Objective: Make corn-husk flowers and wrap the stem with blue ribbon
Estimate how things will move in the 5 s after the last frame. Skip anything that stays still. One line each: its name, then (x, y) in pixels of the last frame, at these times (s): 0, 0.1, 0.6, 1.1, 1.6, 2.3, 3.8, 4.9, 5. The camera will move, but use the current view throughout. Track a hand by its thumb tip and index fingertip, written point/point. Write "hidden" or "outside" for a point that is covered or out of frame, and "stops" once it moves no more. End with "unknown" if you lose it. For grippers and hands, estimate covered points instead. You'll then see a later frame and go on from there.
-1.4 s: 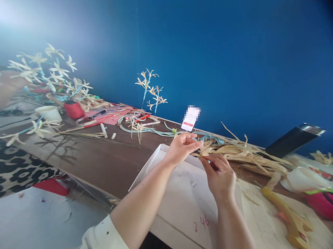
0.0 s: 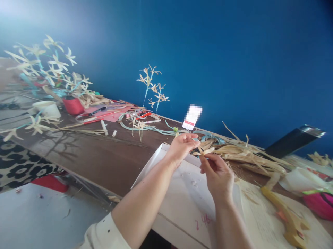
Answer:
corn-husk flower: (204, 150) (204, 150) (204, 151) (204, 151) (204, 151) (209, 148) (213, 147) (208, 147) (208, 147)
left hand: (200, 141)/(199, 136) (200, 141)/(199, 136) (200, 141)/(198, 136) (199, 142)/(198, 136) (200, 142)/(199, 136) (192, 133)/(193, 136) (211, 161)/(219, 153) (209, 154)/(211, 152) (208, 154)/(211, 153)
right hand: (202, 157)/(203, 156) (202, 157)/(203, 156) (202, 157)/(203, 157) (202, 156)/(203, 158) (198, 157)/(205, 157) (207, 155)/(208, 154) (215, 156)/(213, 152) (212, 156)/(210, 152) (211, 156)/(210, 152)

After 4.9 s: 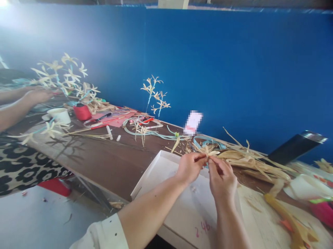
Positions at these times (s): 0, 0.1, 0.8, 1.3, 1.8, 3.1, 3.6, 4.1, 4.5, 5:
left hand: (208, 159)/(210, 157) (207, 158)/(210, 157) (205, 158)/(208, 161) (204, 157)/(206, 160) (204, 157)/(206, 159) (206, 155)/(207, 151) (208, 156)/(208, 156) (208, 157)/(208, 158) stops
right hand: (211, 160)/(209, 157) (210, 161)/(209, 156) (209, 161)/(209, 155) (208, 160)/(209, 154) (207, 160)/(207, 157) (209, 158)/(208, 158) (205, 160)/(202, 159) (220, 159)/(217, 160) (217, 159)/(216, 161) (216, 159)/(217, 160)

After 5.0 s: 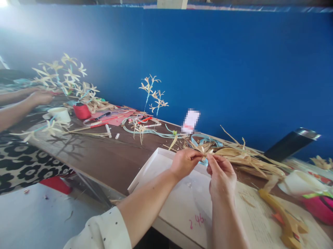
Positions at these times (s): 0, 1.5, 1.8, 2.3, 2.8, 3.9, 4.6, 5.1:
left hand: (203, 157)/(205, 156) (203, 157)/(202, 156) (201, 157)/(203, 157) (205, 156)/(203, 159) (205, 161)/(205, 163) (204, 158)/(203, 160) (203, 155)/(202, 153) (206, 159)/(204, 149)
right hand: (210, 155)/(211, 156) (213, 154)/(213, 152) (208, 155)/(211, 157) (208, 156)/(212, 160) (211, 156)/(213, 157) (218, 154)/(215, 152) (200, 156)/(201, 155) (205, 157)/(203, 155)

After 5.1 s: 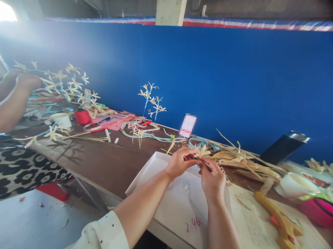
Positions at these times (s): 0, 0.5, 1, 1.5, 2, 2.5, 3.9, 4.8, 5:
corn-husk flower: (202, 153) (198, 153) (187, 146) (186, 148) (180, 141) (185, 137) (193, 144) (188, 137) (185, 133)
white cardboard tray: (180, 200) (180, 200) (180, 200) (180, 201) (181, 191) (178, 181) stops
left hand: (201, 162)/(199, 153) (199, 158)/(197, 158) (188, 149)/(187, 150) (187, 151)/(186, 153) (182, 141)/(180, 142) (186, 139)/(185, 142) (193, 142)/(192, 146) (189, 137)/(188, 141) (185, 135)/(184, 139)
right hand: (201, 160)/(199, 158) (196, 160)/(195, 160) (237, 163)/(242, 161) (218, 192)/(217, 194) (211, 170)/(211, 171) (196, 143)/(197, 145) (199, 147)/(200, 147) (196, 148)/(192, 151) (202, 147)/(200, 147)

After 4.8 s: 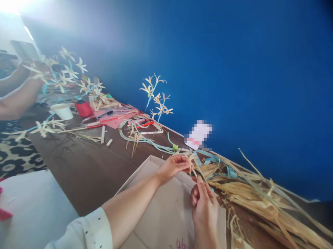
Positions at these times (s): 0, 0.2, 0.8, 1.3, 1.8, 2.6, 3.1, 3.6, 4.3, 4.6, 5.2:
corn-husk flower: (192, 160) (188, 155) (189, 155) (192, 161) (194, 168) (197, 172) (198, 172) (195, 168) (195, 169) (192, 165) hidden
left hand: (192, 163)/(191, 166) (187, 158)/(185, 161) (186, 156)/(186, 159) (190, 165)/(188, 168) (191, 168)/(189, 170) (196, 178)/(192, 177) (196, 178)/(194, 177) (195, 174)/(193, 173) (195, 178)/(191, 176) (194, 174)/(191, 171) (170, 172)/(166, 173)
right hand: (201, 179)/(195, 179) (209, 181)/(206, 178) (254, 199)/(233, 175) (222, 183)/(211, 179) (195, 186)/(196, 185) (205, 182)/(207, 181) (204, 181)/(207, 181) (209, 183)/(214, 183) (211, 182)/(213, 185) (208, 181)/(209, 184) (206, 182)/(209, 184)

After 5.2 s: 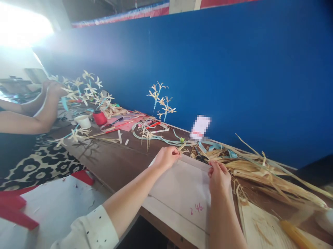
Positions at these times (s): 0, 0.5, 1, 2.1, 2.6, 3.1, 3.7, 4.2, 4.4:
short corn-husk strip: (182, 147) (181, 147) (199, 156) (200, 151) (200, 150) (202, 152) (201, 155) (199, 159) (202, 157)
long corn-husk strip: hidden hidden hidden hidden hidden (220, 138) (204, 150) (199, 152) (206, 150)
left hand: (182, 156)/(179, 158) (176, 157)/(175, 159) (200, 157)/(204, 156) (194, 156)/(196, 156) (195, 155)/(196, 156) (198, 155)/(199, 156) (200, 155)/(199, 159) stops
right hand: (211, 160)/(213, 162) (210, 160)/(213, 162) (211, 158)/(213, 159) (226, 172)/(225, 170) (226, 176)/(224, 174) (216, 160)/(216, 155) (208, 160)/(205, 153) (203, 162)/(201, 158) (205, 162)/(202, 157)

